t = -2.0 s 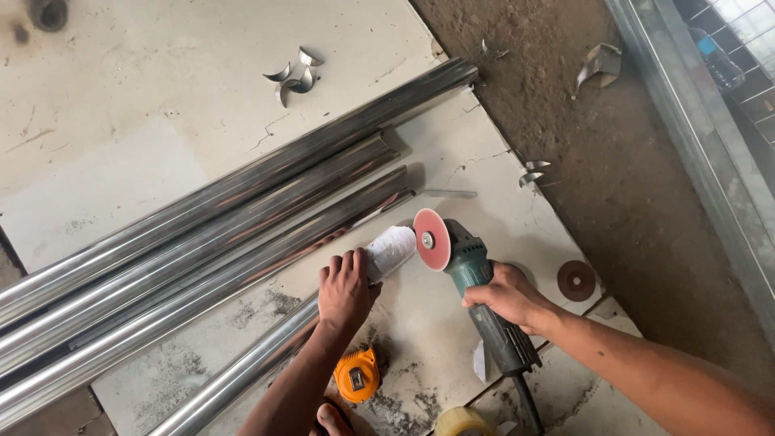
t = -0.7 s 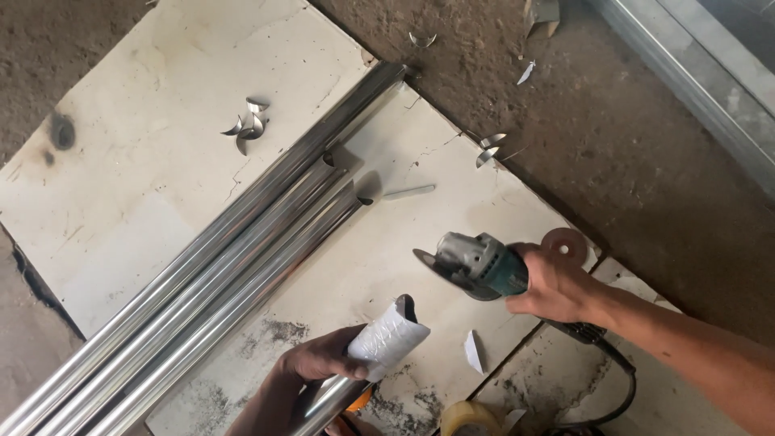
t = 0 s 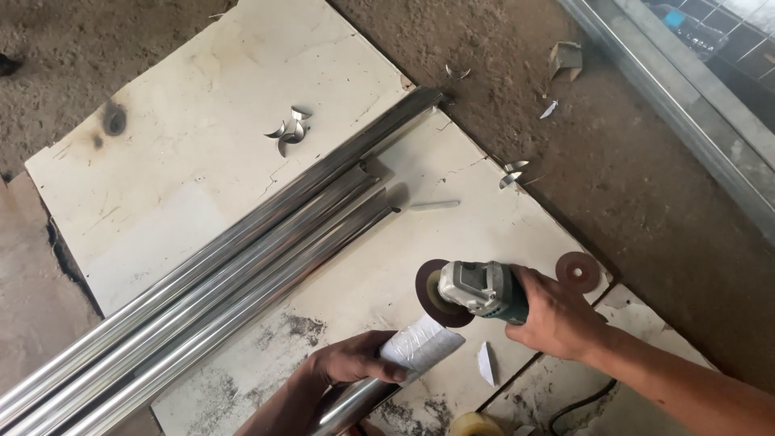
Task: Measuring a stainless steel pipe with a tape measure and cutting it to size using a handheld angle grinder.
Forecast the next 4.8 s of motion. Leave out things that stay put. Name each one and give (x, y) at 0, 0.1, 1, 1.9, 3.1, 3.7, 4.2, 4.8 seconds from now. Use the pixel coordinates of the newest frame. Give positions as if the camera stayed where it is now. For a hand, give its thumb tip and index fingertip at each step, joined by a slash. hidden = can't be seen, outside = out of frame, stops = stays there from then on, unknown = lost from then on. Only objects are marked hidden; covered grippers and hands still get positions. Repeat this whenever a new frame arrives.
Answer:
teal angle grinder with red disc: (499, 293) (499, 293) (506, 293) (515, 304) (515, 322) (509, 329) (522, 314) (518, 313)
steel pipe with white paper-wrapped end: (404, 356) (405, 357) (404, 354) (399, 331) (396, 321) (396, 322) (397, 316) (394, 321)
left hand: (402, 379)/(421, 359) (401, 379)/(419, 360) (405, 383)/(411, 355) (403, 361)/(387, 327) (398, 352)/(380, 314) (398, 353)/(381, 316) (399, 346)/(381, 311) (399, 352)/(384, 318)
right hand: (511, 326)/(503, 272) (512, 324)/(502, 272) (516, 325)/(512, 274) (525, 343)/(521, 301) (521, 357)/(522, 315) (520, 366)/(517, 319) (529, 355)/(531, 323) (530, 351)/(522, 292)

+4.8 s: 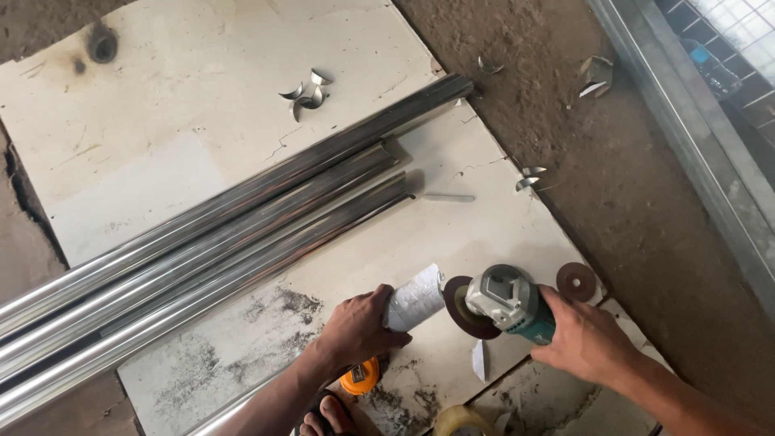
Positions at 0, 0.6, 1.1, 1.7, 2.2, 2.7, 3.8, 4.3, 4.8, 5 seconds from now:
teal angle grinder with red disc: (527, 314) (528, 309) (528, 308) (527, 307) (531, 302) (537, 302) (540, 320) (538, 322) (546, 336) (538, 348)
left hand: (406, 339)/(392, 303) (407, 342)/(394, 303) (406, 342)/(396, 300) (403, 346)/(397, 304) (406, 348)/(400, 310) (408, 351)/(403, 318) (410, 346)/(416, 330) (407, 346)/(410, 330) (395, 329)/(411, 331) (397, 326)/(402, 317)
right hand: (535, 352)/(533, 294) (540, 347)/(536, 295) (542, 347)/(538, 290) (546, 344)/(539, 288) (550, 338)/(542, 288) (556, 339)/(549, 293) (550, 359)/(553, 326) (548, 362)/(549, 333) (540, 370)/(553, 354) (533, 374)/(539, 363)

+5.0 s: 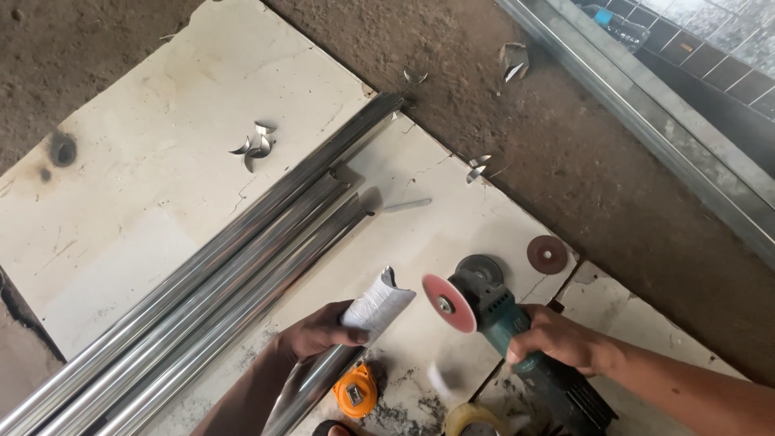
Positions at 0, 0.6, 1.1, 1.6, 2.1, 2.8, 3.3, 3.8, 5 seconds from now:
teal angle grinder with red disc: (506, 327) (501, 327) (508, 313) (511, 308) (504, 286) (492, 304) (490, 312) (485, 306) (481, 299)
steel pipe with white paper-wrapped end: (364, 321) (366, 319) (368, 321) (370, 320) (384, 323) (385, 320) (381, 316) stops
left hand: (366, 339)/(375, 330) (370, 343)/(377, 328) (365, 343)/(377, 336) (375, 347)/(373, 325) (389, 352)/(371, 318) (387, 349)/(366, 313) (384, 346)/(361, 309) stops
right hand: (505, 353)/(511, 341) (502, 355)/(505, 348) (504, 348)/(508, 328) (510, 340)/(511, 317) (520, 319)/(511, 288) (499, 337)/(493, 314) (499, 345)/(497, 321) (495, 338)/(491, 313) (491, 332)/(486, 306)

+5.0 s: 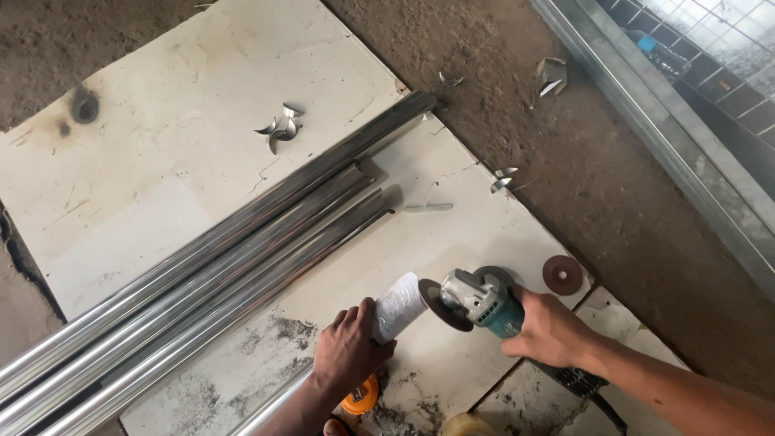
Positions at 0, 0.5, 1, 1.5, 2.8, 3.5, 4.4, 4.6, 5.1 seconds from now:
teal angle grinder with red disc: (501, 314) (503, 312) (521, 310) (515, 301) (505, 296) (487, 289) stops
steel pipe with white paper-wrapped end: (387, 316) (390, 314) (389, 311) (392, 324) (385, 304) (390, 286) stops
left hand: (390, 346)/(371, 309) (389, 346)/(372, 308) (388, 340)/(371, 305) (395, 356)/(387, 319) (385, 327)/(372, 299) (388, 311)/(372, 280) (386, 317)/(372, 279) stops
right hand: (509, 349)/(505, 322) (509, 347)/(506, 322) (524, 346)/(543, 331) (519, 331)/(525, 319) (498, 318)/(511, 314) (478, 303)/(481, 306) (471, 303)/(476, 307) (471, 305)/(477, 309) (470, 307)/(478, 313)

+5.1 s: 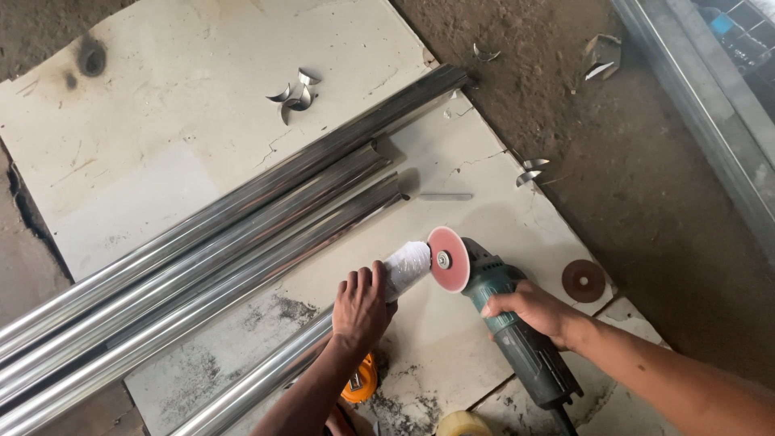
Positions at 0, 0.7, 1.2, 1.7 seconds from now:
right hand: (479, 313)/(486, 319) (483, 315)/(492, 315) (487, 311)/(496, 312) (494, 305)/(517, 302)

